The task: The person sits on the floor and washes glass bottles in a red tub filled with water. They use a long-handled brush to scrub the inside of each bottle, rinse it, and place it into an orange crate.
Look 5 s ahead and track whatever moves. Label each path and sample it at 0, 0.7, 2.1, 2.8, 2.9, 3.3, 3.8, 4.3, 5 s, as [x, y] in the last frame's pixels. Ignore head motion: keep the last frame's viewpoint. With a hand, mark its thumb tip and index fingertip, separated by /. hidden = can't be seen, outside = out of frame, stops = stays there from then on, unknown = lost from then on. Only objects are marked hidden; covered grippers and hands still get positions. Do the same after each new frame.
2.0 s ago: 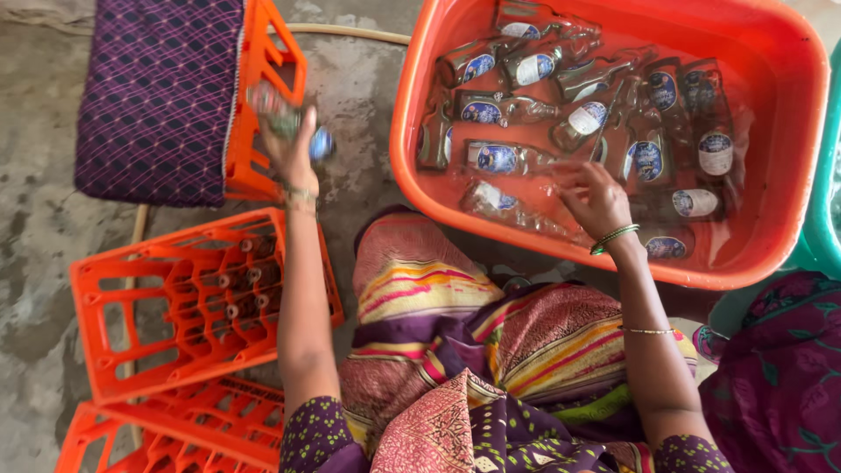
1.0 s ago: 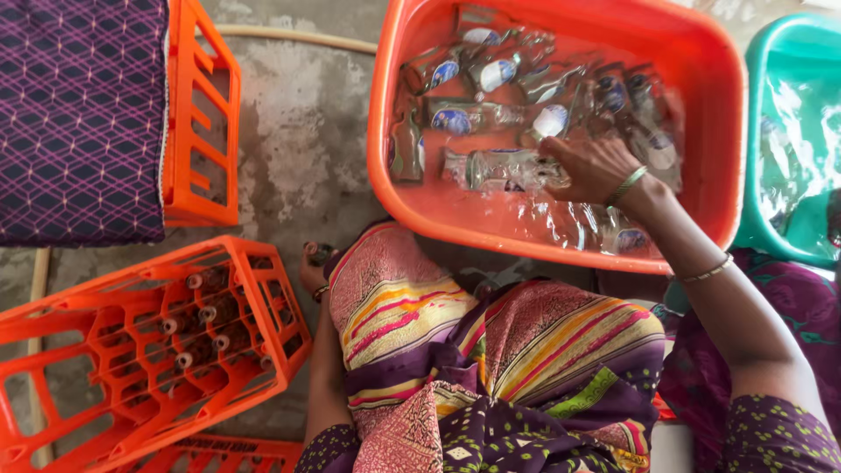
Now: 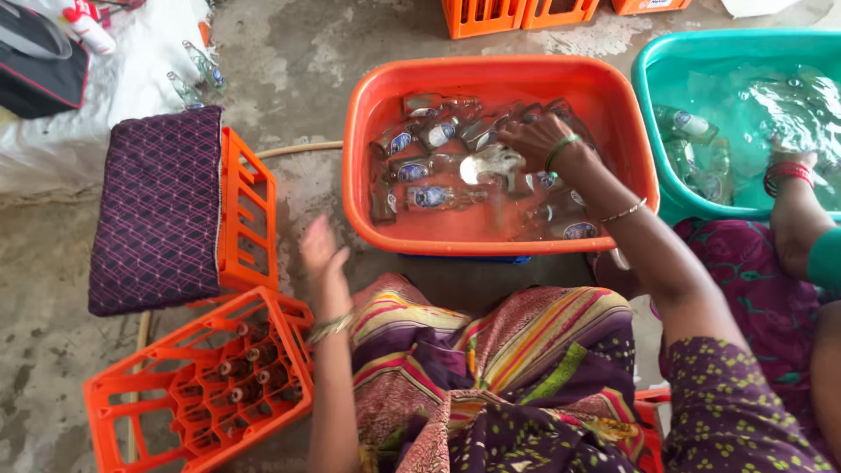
clear glass bottle with blue label: [494, 163] [465, 156] [451, 171] [455, 166] [455, 165] [451, 163] [456, 151] [389, 172] [422, 157]
left hand: [344, 257]/[319, 226] [430, 153]/[425, 145] [430, 151]/[414, 157] [445, 149]/[424, 145] [445, 149]/[424, 145] [455, 148]/[428, 137] [474, 167]/[449, 150] [418, 185]/[384, 156] [416, 153]/[400, 143]
right hand: [518, 165]/[499, 132] [519, 160]/[513, 155] [501, 185]/[495, 180] [497, 201]/[497, 178] [497, 201]/[497, 177] [495, 203]/[496, 182] [506, 190]/[505, 165] [631, 317]/[622, 312] [514, 194]/[519, 192]

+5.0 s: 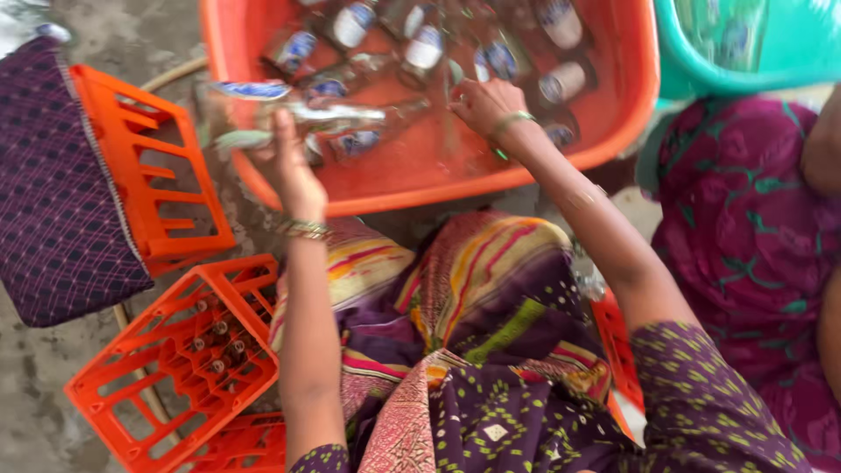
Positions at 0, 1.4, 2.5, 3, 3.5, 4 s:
clear glass bottle with blue label: [296, 116] [193, 156] [205, 115] [224, 112] [213, 119] [211, 108]
long twisted-wire bottle brush: hidden [390, 121] [382, 159] [382, 159] [399, 146] [393, 161]
left hand: [280, 120]/[256, 102] [161, 151]/[193, 128] [230, 133]/[187, 94] [249, 129]/[211, 86] [179, 121]/[226, 79] [196, 130]/[233, 82]
right hand: [453, 108]/[460, 98] [404, 127]/[380, 114] [386, 167]/[383, 164] [386, 168]/[380, 166] [400, 151]/[392, 145] [398, 171]/[391, 169]

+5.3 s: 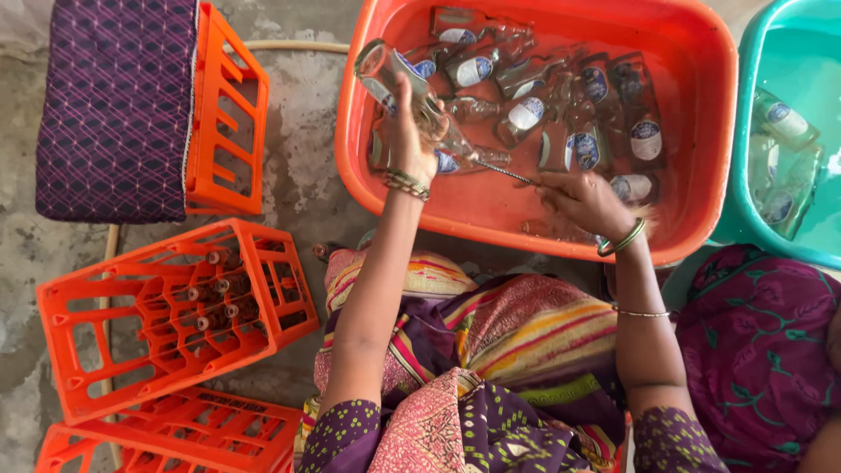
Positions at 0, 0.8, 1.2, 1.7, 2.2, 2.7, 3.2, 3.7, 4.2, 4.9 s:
clear glass bottle with blue label: [413, 101] [412, 101] [385, 102] [403, 98] [403, 107] [392, 112] [406, 103] [412, 81] [417, 93] [395, 89]
long twisted-wire bottle brush: [545, 187] [539, 186] [537, 186] [538, 181] [526, 190] [534, 188] [519, 191] [523, 190] [531, 185] [514, 191]
left hand: [400, 78]/[420, 90] [427, 79]/[417, 81] [392, 75]/[394, 81] [391, 85]/[407, 92] [417, 82]/[409, 92] [388, 85]/[394, 88] [406, 88]/[401, 103] [401, 79]/[418, 64] [415, 78]/[426, 86] [390, 78]/[414, 80]
right hand: [540, 193]/[529, 184] [526, 186]/[513, 179] [534, 190]/[526, 177] [528, 180]/[523, 168] [518, 195]/[506, 186] [528, 190]/[520, 179] [512, 194]/[500, 185] [528, 191]/[512, 198] [525, 189]/[515, 188] [511, 195]/[497, 192]

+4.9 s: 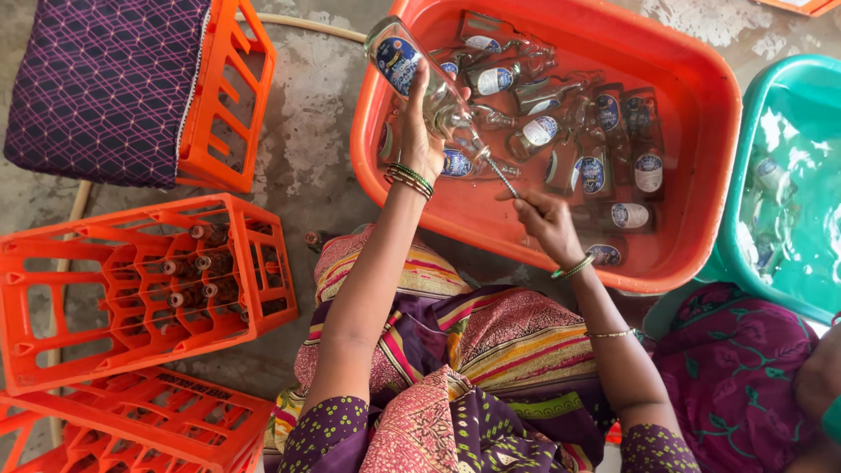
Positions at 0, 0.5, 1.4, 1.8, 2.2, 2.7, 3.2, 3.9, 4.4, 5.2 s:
clear glass bottle with blue label: [420, 81] [401, 86] [425, 92] [420, 101] [404, 95] [418, 104] [454, 74] [285, 104] [155, 288] [200, 286]
long twisted-wire bottle brush: [520, 200] [532, 204] [522, 209] [535, 202] [577, 194] [564, 198] [566, 197] [550, 180] [549, 182] [539, 184]
left hand: [421, 69]/[439, 76] [378, 63]/[414, 61] [405, 63]/[437, 72] [415, 71]/[433, 90] [383, 70]/[407, 81] [398, 72]/[431, 84] [483, 103]/[469, 72] [231, 86]/[267, 77] [171, 317]/[130, 292] [218, 290]/[209, 296]
right hand: [518, 203]/[504, 198] [529, 205]/[514, 203] [511, 209]/[498, 203] [524, 200]/[516, 188] [564, 191]/[557, 179] [549, 192]/[549, 184] [551, 192]/[552, 183] [540, 177]/[540, 170] [537, 182]/[535, 176] [529, 188]/[524, 181]

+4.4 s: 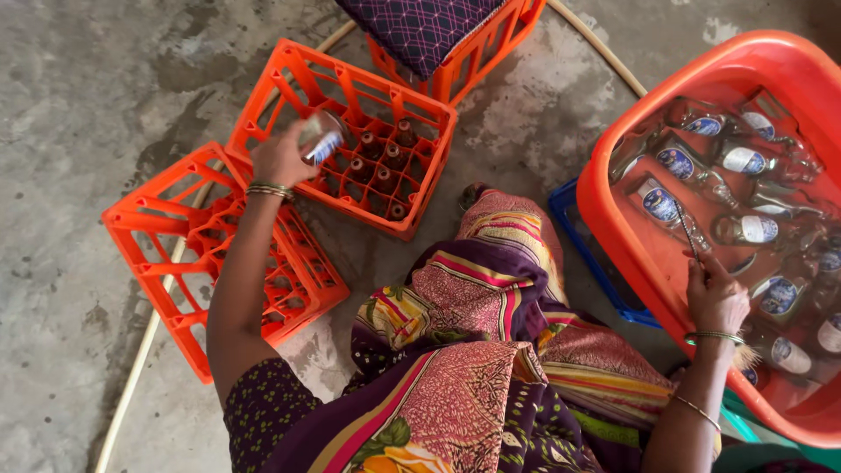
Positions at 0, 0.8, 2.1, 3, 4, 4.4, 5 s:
clear glass bottle with blue label: [319, 139] [333, 161] hidden hidden hidden hidden hidden
clear glass bottle with blue label: [668, 212] [668, 212] [642, 210] [791, 245] [767, 231] [781, 218] [781, 216]
long twisted-wire bottle brush: [703, 269] [694, 265] [758, 302] hidden hidden hidden hidden
left hand: [315, 169]/[302, 130] [343, 173]/[334, 173] [612, 181]/[609, 177] [724, 241]/[767, 181] [725, 189]/[712, 166] [737, 183]/[711, 155] [747, 200]/[732, 157]
right hand: [692, 262]/[692, 255] [680, 262]/[679, 253] [760, 299]/[762, 293] [793, 273]/[761, 262] [776, 278]/[766, 271] [721, 278]/[765, 256] [711, 274]/[760, 258]

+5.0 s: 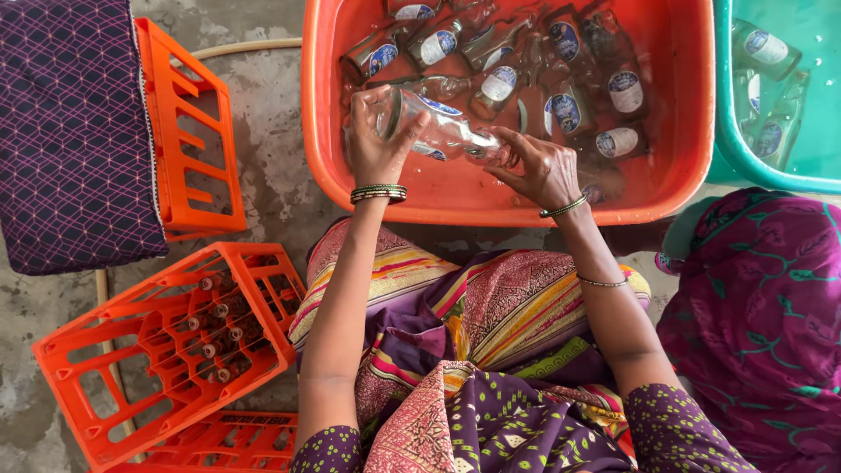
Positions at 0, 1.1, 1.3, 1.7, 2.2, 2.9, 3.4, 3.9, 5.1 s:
clear glass bottle with blue label: [434, 126] [424, 117] [428, 123] [440, 122] [440, 153] [446, 119] [479, 103] [312, 87] [233, 290]
left hand: [427, 115]/[387, 93] [436, 110]/[404, 110] [435, 115]/[406, 101] [435, 126]/[421, 100] [425, 126]/[399, 121] [415, 106]/[391, 76] [463, 144]/[446, 86] [336, 98]/[291, 85] [249, 289]/[249, 286]
right hand: [487, 170]/[496, 127] [490, 88]/[473, 85] [512, 112]/[501, 105] [489, 170]/[491, 151] [497, 174]/[505, 145] [492, 159]/[498, 119] [483, 162]/[500, 131] [441, 167]/[437, 162] [411, 239]/[411, 204]

